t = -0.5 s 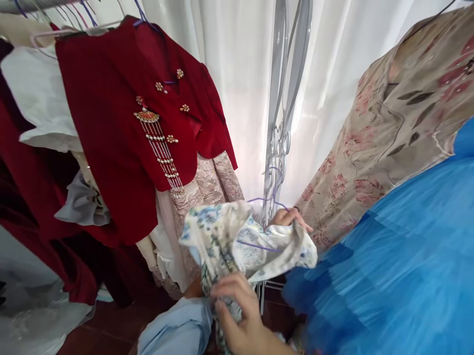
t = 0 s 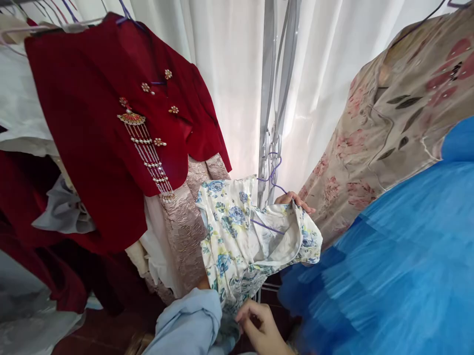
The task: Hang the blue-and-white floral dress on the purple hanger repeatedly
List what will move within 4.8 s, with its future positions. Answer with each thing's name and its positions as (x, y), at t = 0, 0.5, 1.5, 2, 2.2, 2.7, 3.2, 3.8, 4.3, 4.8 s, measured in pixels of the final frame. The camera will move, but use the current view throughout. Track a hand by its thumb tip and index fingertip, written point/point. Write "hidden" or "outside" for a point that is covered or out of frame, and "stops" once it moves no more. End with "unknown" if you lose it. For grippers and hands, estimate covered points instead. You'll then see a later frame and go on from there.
blue-and-white floral dress: (244, 247) (263, 244) (254, 251) (268, 234) (270, 233) (261, 249) (256, 241) (260, 236) (264, 230) (260, 246)
right hand: (238, 320)/(234, 326) (258, 265)/(262, 265) (256, 263)/(258, 277) (267, 241)/(270, 254) (272, 199)/(276, 211) (272, 190)/(273, 197) (268, 187)/(270, 193) (267, 200)/(268, 208) (256, 249)/(262, 260) (241, 256)/(242, 241)

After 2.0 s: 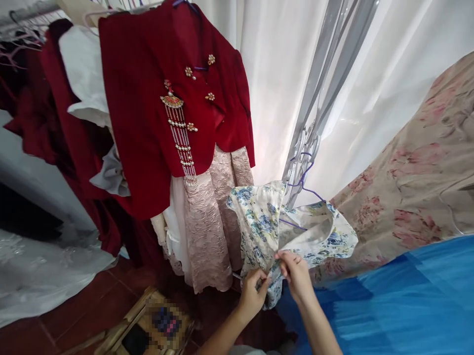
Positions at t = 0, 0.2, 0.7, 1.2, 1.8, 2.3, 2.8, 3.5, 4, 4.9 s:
blue-and-white floral dress: (281, 242) (283, 242) (272, 257) (267, 247) (273, 243) (277, 237) (270, 253) (301, 318) (265, 243) (285, 245)
purple wire hanger: (298, 204) (298, 204) (298, 204) (298, 204) (298, 204) (298, 204) (298, 204) (298, 204) (298, 204) (288, 188)
left hand: (269, 278)/(267, 287) (272, 287)/(269, 295) (262, 259)/(265, 259) (285, 192)/(291, 190) (297, 205)/(293, 209) (289, 187)/(292, 189) (251, 196)/(249, 206) (250, 279)/(244, 281) (214, 199)/(216, 201) (265, 178)/(263, 181)
right hand: (278, 250)/(279, 264) (294, 207)/(296, 221) (297, 197)/(296, 205) (292, 192)/(293, 199) (288, 207)/(287, 216) (265, 253)/(269, 266) (248, 256)/(252, 241) (361, 278)/(363, 290) (317, 213)/(316, 219) (325, 208)/(318, 218)

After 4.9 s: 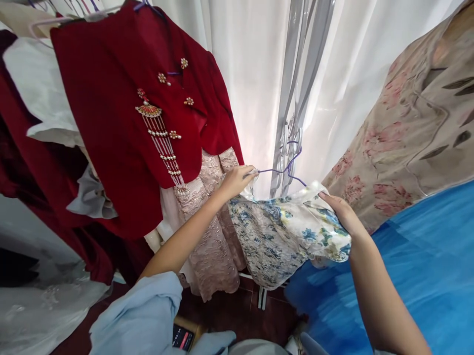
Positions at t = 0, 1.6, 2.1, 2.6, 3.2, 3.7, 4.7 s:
blue-and-white floral dress: (285, 235) (280, 255) (275, 255) (268, 254) (285, 244) (283, 234) (298, 246)
purple wire hanger: (280, 180) (281, 192) stops
right hand: (315, 194)/(310, 204) (269, 296)/(270, 299) (269, 271)/(277, 273) (267, 271)/(271, 284) (268, 287)/(268, 301) (281, 222)/(279, 230) (292, 207)/(289, 221)

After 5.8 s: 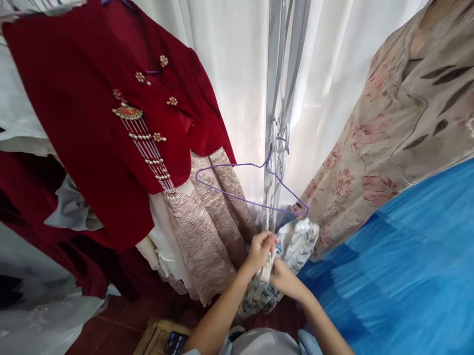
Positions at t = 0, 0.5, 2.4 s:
blue-and-white floral dress: (283, 261) outside (292, 295)
left hand: (272, 234)/(274, 245) outside unknown

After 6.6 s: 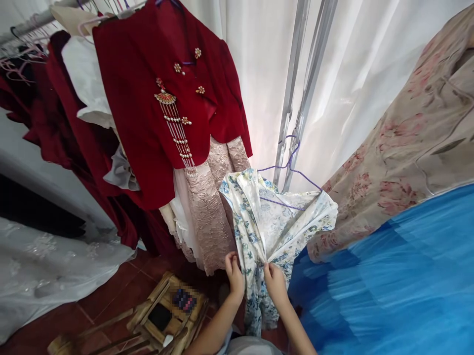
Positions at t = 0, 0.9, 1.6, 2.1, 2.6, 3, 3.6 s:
blue-and-white floral dress: (268, 242) (277, 219) (275, 217) (270, 216) (257, 216) (255, 280) (285, 286)
right hand: (262, 261)/(266, 276) (280, 181)/(275, 192) (284, 177)/(279, 186) (276, 199)/(272, 208) (265, 241)/(261, 241) (254, 256)/(256, 258) (310, 260)/(306, 261)

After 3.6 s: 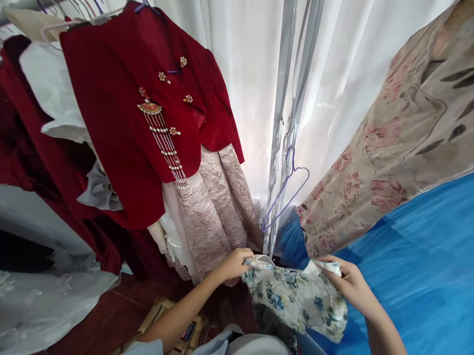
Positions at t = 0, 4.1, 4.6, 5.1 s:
blue-and-white floral dress: (295, 298) (268, 252) (269, 246) (262, 240)
right hand: (318, 267)/(313, 267) (274, 253)/(277, 261) (267, 245)/(270, 251) (262, 248)/(263, 262)

